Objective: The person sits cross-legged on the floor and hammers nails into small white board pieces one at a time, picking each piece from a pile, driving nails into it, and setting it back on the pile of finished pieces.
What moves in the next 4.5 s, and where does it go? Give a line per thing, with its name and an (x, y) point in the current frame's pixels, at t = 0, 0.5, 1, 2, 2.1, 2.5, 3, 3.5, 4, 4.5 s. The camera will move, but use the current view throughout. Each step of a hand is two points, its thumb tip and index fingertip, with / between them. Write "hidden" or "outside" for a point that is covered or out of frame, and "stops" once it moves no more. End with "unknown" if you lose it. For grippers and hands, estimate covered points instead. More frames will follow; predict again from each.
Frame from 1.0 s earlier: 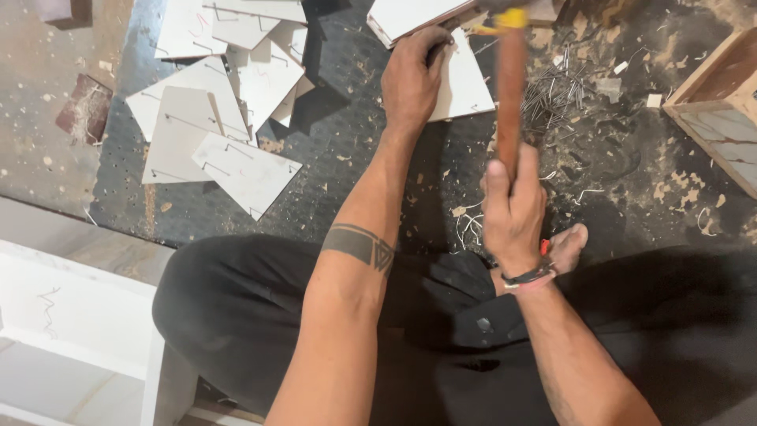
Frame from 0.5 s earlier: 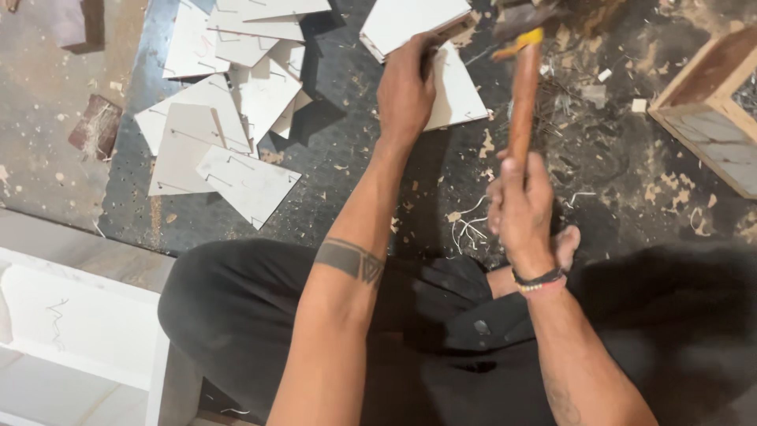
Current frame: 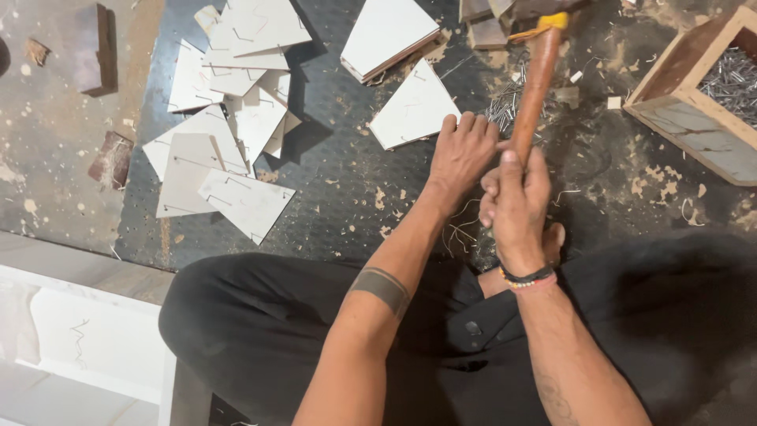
wooden-handled hammer: (535, 92) (523, 92) (500, 100) (449, 132) (447, 137) (452, 141) (484, 113) (501, 101) (496, 101) (566, 87)
white trapezoid board piece: (416, 109) (416, 109) (416, 109) (416, 109) (416, 109) (416, 109) (415, 104) (322, 33) (294, 35) (294, 35)
left hand: (490, 144)/(485, 135) (422, 96)/(413, 73) (381, 103)/(378, 95) (389, 116)/(387, 106) (390, 114)/(387, 105) (389, 116)/(387, 107) (381, 104)/(379, 93) (308, 73)/(300, 61) (322, 90)/(255, 71) (448, 124)/(455, 104)
right hand: (511, 156)/(500, 153) (500, 152)/(490, 149) (477, 163)/(475, 157) (450, 199)/(459, 176) (447, 197)/(456, 173) (448, 200)/(455, 180) (478, 171)/(473, 168) (485, 163)/(477, 159) (480, 162)/(471, 160) (523, 149)/(513, 142)

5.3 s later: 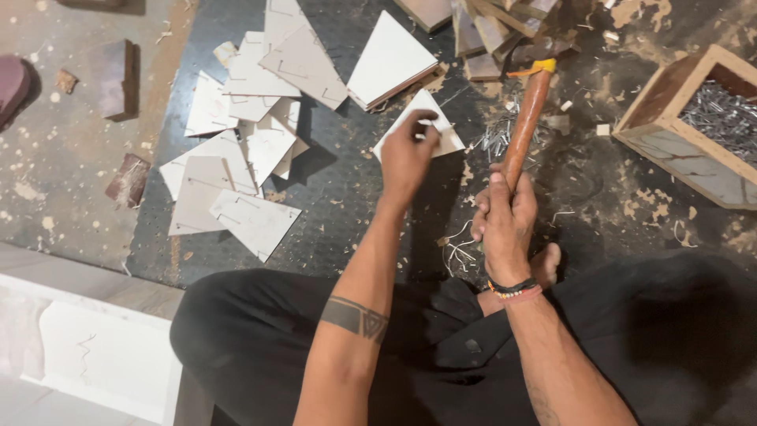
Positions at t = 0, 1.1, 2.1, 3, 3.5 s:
wooden-handled hammer: (528, 123) (467, 132) (447, 144) (531, 116) (500, 122)
left hand: (434, 128)/(432, 114) (415, 108)/(414, 97) (418, 108)/(415, 98) (483, 144)/(478, 136) (378, 135)/(374, 125)
right hand: (497, 175)/(490, 171) (457, 185)/(458, 178) (460, 190)/(468, 174) (511, 175)/(502, 162) (487, 179)/(477, 170)

